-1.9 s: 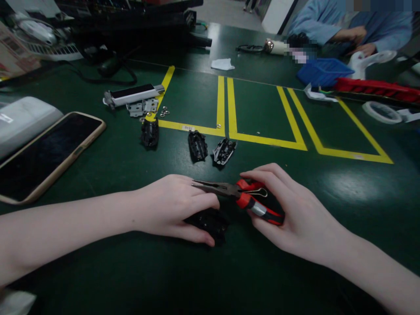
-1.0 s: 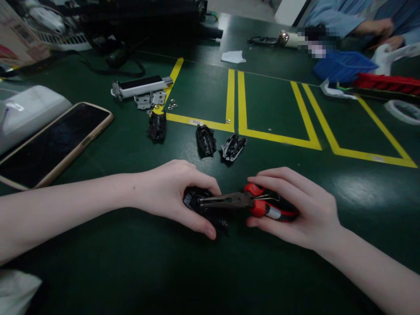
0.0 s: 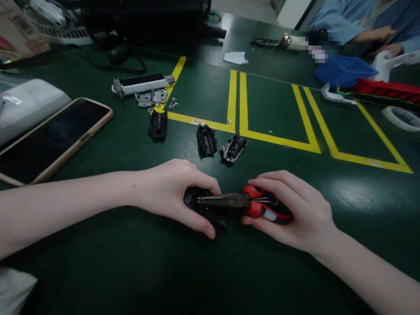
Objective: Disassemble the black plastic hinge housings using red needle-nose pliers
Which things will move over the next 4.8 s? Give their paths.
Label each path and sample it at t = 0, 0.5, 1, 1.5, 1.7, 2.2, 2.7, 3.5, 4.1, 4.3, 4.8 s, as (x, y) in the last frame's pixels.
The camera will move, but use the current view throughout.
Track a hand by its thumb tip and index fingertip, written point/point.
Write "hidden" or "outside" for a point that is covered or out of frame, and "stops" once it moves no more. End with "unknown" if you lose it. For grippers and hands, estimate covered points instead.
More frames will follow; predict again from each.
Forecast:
red needle-nose pliers: (250, 201) (250, 202) (250, 197) (263, 185) (263, 182) (264, 179) (260, 178) (262, 181) (260, 184) stops
black plastic hinge housing: (204, 207) (204, 210) (207, 204) (214, 180) (217, 180) (217, 183) (218, 185) (215, 187) (210, 189) (210, 187) (209, 191)
left hand: (211, 239)/(217, 210) (208, 242)/(214, 209) (213, 235)/(222, 201) (222, 222)/(236, 140) (236, 220)/(242, 136) (226, 214)/(235, 133) (231, 212)/(231, 156) (224, 226)/(232, 162) (219, 227)/(223, 178) (221, 222)/(225, 173) (218, 225)/(224, 179)
right hand: (241, 216)/(250, 185) (242, 217)/(250, 185) (241, 214)/(249, 184) (254, 195)/(262, 176) (252, 193)/(261, 173) (254, 192)/(257, 160) (252, 190)/(256, 156) (254, 195)/(260, 171) (255, 198)/(258, 174) stops

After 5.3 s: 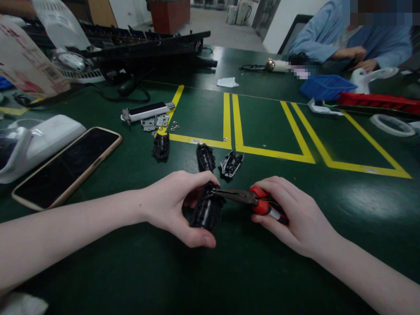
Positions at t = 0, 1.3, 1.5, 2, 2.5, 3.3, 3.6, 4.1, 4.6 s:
red needle-nose pliers: (257, 199) (257, 197) (257, 196) (254, 204) (252, 204) (248, 203) (262, 200) (250, 201) (248, 204)
black plastic hinge housing: (207, 209) (219, 192) (219, 192) (211, 201) (210, 203) (207, 203) (206, 197) stops
left hand: (214, 247)/(219, 200) (219, 205)/(203, 183) (220, 204)/(204, 183) (217, 222)/(239, 180) (217, 213)/(229, 190) (214, 212)/(228, 189) (216, 209)/(228, 185) (214, 200)/(221, 172) (217, 209)/(225, 170)
right hand: (253, 214)/(251, 191) (252, 210)/(253, 187) (253, 210)/(253, 186) (248, 218)/(248, 193) (245, 222)/(247, 195) (244, 217)/(246, 189) (255, 215)/(254, 185) (248, 216)/(247, 188) (246, 220)/(247, 193)

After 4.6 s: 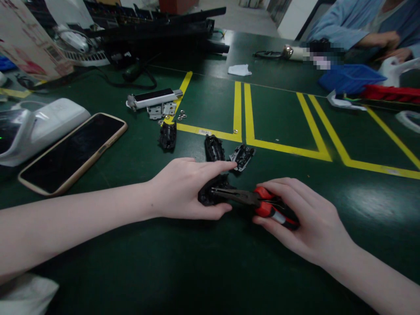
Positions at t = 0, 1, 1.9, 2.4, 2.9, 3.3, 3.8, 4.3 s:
red needle-nose pliers: (259, 200) (273, 202) (267, 207) (266, 207) (269, 202) (269, 199) stops
black plastic hinge housing: (213, 191) (209, 209) (212, 206) (213, 207) (207, 194) stops
left hand: (227, 204)/(237, 164) (203, 240)/(225, 188) (220, 240)/(222, 204) (225, 238)/(226, 203) (221, 216)/(225, 193) (220, 210)/(226, 192) (219, 225)/(229, 196) (220, 215)/(230, 193)
right hand: (256, 217)/(258, 189) (268, 216)/(269, 188) (262, 225)/(259, 197) (259, 223)/(257, 191) (263, 216)/(263, 186) (264, 211)/(265, 184) (263, 216)/(262, 188) (264, 214)/(264, 188)

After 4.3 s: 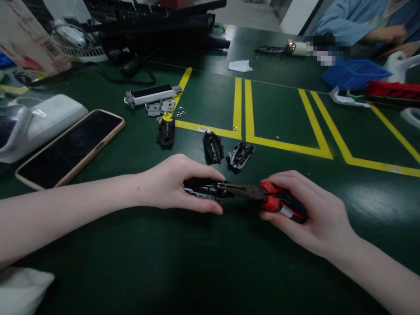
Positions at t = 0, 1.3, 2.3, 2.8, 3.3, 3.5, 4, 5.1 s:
red needle-nose pliers: (266, 195) (265, 198) (264, 199) (265, 199) (270, 201) (273, 201) (271, 204) (261, 205)
black plastic hinge housing: (206, 189) (205, 189) (204, 192) (204, 193) (211, 191) (217, 187) (225, 183) (221, 212)
left hand: (218, 212)/(229, 190) (218, 215)/(233, 188) (217, 218)/(225, 196) (215, 219)/(226, 194) (216, 223)/(245, 171) (218, 217)/(243, 164) (224, 212)/(253, 147) (228, 243)/(243, 211)
right hand: (263, 212)/(263, 185) (260, 213)/(264, 186) (260, 215)/(261, 189) (260, 215)/(263, 189) (264, 217)/(265, 189) (267, 217)/(268, 187) (262, 219)/(268, 186) (256, 220)/(258, 191)

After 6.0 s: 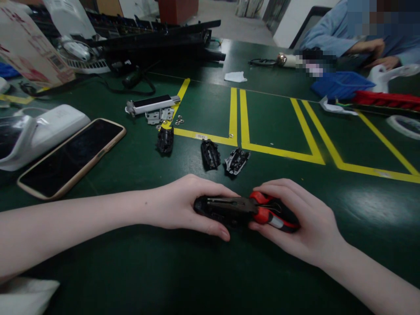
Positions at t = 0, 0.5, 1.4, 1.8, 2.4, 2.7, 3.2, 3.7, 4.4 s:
red needle-nose pliers: (257, 207) (256, 213) (255, 214) (256, 216) (259, 218) (256, 219) (260, 218) (267, 217) (277, 216)
black plastic hinge housing: (218, 212) (214, 216) (211, 217) (212, 223) (217, 230) (214, 232) (213, 233) (214, 218) (218, 220)
left hand: (225, 240)/(247, 207) (224, 248)/(227, 215) (225, 250)/(226, 219) (230, 252)/(225, 221) (231, 277)/(239, 238) (222, 272)/(231, 240) (223, 276)/(234, 241) (222, 260)/(245, 223) (228, 255)/(247, 218)
right hand: (251, 222)/(255, 194) (250, 222)/(254, 195) (260, 214)/(254, 198) (258, 214)/(254, 201) (259, 215)/(254, 205) (258, 216)/(251, 206) (258, 216)/(253, 209) (259, 214)/(257, 207) (263, 211)/(261, 195)

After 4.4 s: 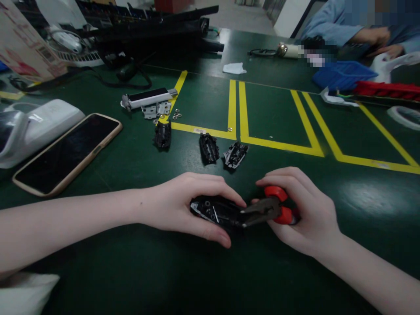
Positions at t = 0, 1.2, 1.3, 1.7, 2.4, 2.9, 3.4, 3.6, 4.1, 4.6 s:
red needle-nose pliers: (276, 207) (373, 152) (373, 153) (382, 160) (286, 249) (260, 222) (256, 223) (258, 225) (256, 221) (254, 221)
black plastic hinge housing: (217, 213) (278, 171) (278, 171) (275, 168) stops
black plastic hinge housing with silver edge: (236, 155) hidden hidden (242, 157) (199, 230) (196, 233) (197, 235) (197, 233) (198, 227) (198, 226)
left hand: (227, 246)/(245, 210) (288, 185)/(288, 163) (288, 188)/(294, 153) (247, 169)/(234, 145) (202, 244)/(214, 217) (214, 253)/(211, 225) (213, 257)/(210, 225) (216, 259)/(211, 221) (217, 251)/(213, 216) (217, 260)/(211, 217)
right hand: (262, 204)/(260, 188) (335, 156)/(329, 141) (335, 155)/(329, 141) (332, 155)/(339, 143) (269, 219)/(268, 207) (257, 211)/(246, 193) (252, 212)/(242, 199) (251, 214)/(247, 207) (252, 213)/(249, 208) (239, 227)/(250, 214)

